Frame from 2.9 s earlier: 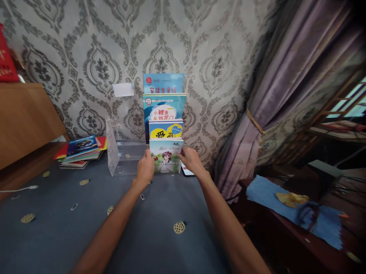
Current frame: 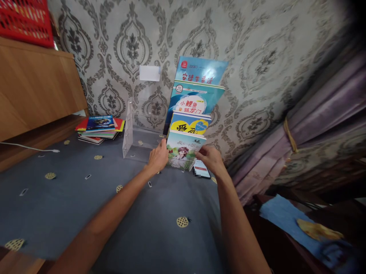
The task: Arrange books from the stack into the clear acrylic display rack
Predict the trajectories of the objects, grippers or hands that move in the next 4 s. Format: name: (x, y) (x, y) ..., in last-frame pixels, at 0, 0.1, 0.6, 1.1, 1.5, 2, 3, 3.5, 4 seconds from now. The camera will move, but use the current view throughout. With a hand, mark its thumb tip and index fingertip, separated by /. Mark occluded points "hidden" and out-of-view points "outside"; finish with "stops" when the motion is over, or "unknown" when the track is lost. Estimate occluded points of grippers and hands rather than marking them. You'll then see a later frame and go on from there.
left hand: (166, 151)/(167, 144) (166, 151)/(167, 144) (164, 150)/(167, 142) (165, 151)/(168, 139) (166, 151)/(166, 141) (168, 152)/(166, 141) (126, 154)/(131, 147) (103, 131)/(99, 124) (93, 138)/(98, 135)
right hand: (195, 153)/(193, 152) (194, 153)/(193, 152) (195, 153)/(193, 152) (195, 153)/(192, 151) (195, 153)/(193, 152) (195, 153)/(193, 152) (208, 171)/(205, 169) (186, 215)/(183, 212) (184, 220)/(182, 215)

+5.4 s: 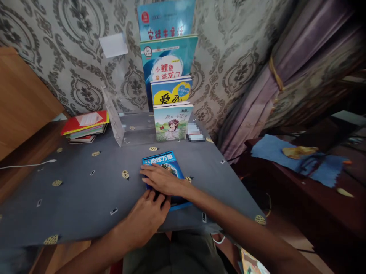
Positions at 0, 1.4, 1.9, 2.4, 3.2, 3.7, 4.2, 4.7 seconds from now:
blue book with Earth on cover: (165, 178) (168, 182) (168, 181) (171, 180) (155, 165) (156, 166) (155, 166) (153, 168)
left hand: (156, 215)/(168, 198) (171, 178)/(175, 171) (178, 171)/(179, 161) (184, 204)/(190, 195) (158, 187)/(158, 186) (173, 172)/(168, 172) (169, 171)/(168, 171) (157, 167)/(156, 164)
right hand: (142, 180)/(139, 176) (181, 155)/(173, 153) (182, 153)/(174, 151) (182, 154)/(174, 152) (182, 153)/(176, 150) (181, 153)/(176, 151) (184, 150)/(178, 150) (175, 170)/(175, 170)

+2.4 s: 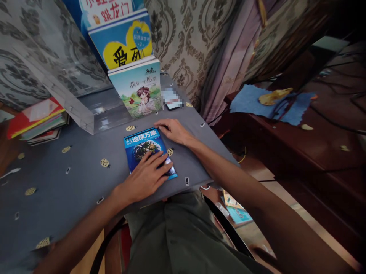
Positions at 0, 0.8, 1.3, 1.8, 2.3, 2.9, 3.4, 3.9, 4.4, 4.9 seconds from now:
blue book with Earth on cover: (149, 158) (131, 146) (132, 148) (131, 148) (131, 150) (141, 144) stops
left hand: (167, 176)/(173, 165) (139, 167)/(140, 166) (152, 148)/(149, 149) (149, 148)/(149, 148) (135, 147)/(135, 144) (129, 153)/(126, 151) (154, 162)/(151, 153) (150, 159)/(152, 153) (153, 162)/(153, 154) (135, 153)/(139, 146)
right hand: (160, 127)/(152, 126) (160, 126)/(153, 124) (159, 125)/(153, 125) (159, 122)/(153, 124) (156, 146)/(156, 145) (151, 125)/(144, 125) (154, 137)/(147, 136) (162, 142)/(153, 143) (164, 160)/(157, 160) (154, 153)/(149, 152)

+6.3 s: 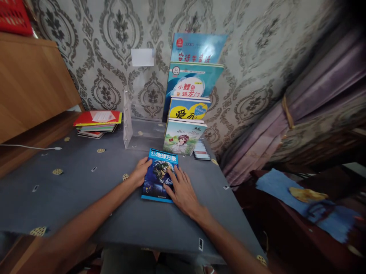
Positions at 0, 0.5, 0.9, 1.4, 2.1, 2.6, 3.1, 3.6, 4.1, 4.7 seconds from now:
blue book with Earth on cover: (160, 175) (163, 173) (167, 160) (168, 169) (177, 152) (182, 142) (187, 128) (188, 128) (187, 130) (184, 134)
left hand: (154, 159)/(152, 157) (149, 153)/(150, 154) (147, 146)/(152, 144) (150, 170)/(149, 172) (160, 152)/(159, 154) (166, 143)/(166, 145) (168, 131)/(169, 132) (169, 130)/(169, 131) (169, 133)/(169, 135) (167, 136)/(165, 136)
right hand: (165, 184)/(167, 169) (176, 173)/(174, 163) (185, 167)/(179, 159) (189, 177)/(184, 175) (190, 160)/(188, 154) (195, 146)/(193, 140) (201, 133)/(199, 128) (202, 134)/(200, 129) (200, 138)/(201, 133) (197, 144)/(195, 139)

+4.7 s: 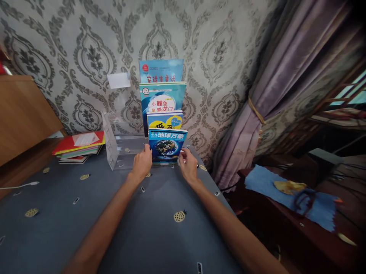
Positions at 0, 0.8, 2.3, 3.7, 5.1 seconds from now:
left hand: (150, 151)/(149, 151) (152, 153)/(149, 153) (153, 152)/(149, 150) (152, 151)/(151, 144) (150, 151)/(148, 135)
right hand: (180, 154)/(178, 149) (180, 154)/(179, 145) (179, 151)/(177, 144) stops

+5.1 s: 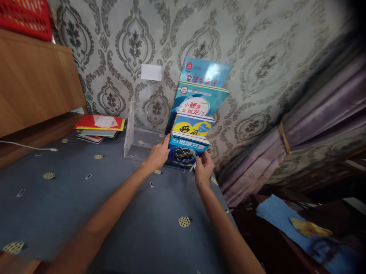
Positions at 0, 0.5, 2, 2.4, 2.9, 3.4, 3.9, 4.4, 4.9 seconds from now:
left hand: (168, 150)/(170, 134) (156, 148)/(162, 144) (154, 154)/(159, 155) (153, 149)/(158, 151) (137, 135)/(143, 132) (103, 129)/(102, 129) (113, 127)/(111, 125) unknown
right hand: (196, 156)/(197, 147) (198, 163)/(201, 153) (172, 178)/(169, 178) (174, 178)/(169, 177) (173, 180)/(168, 179) (139, 185)/(133, 186) stops

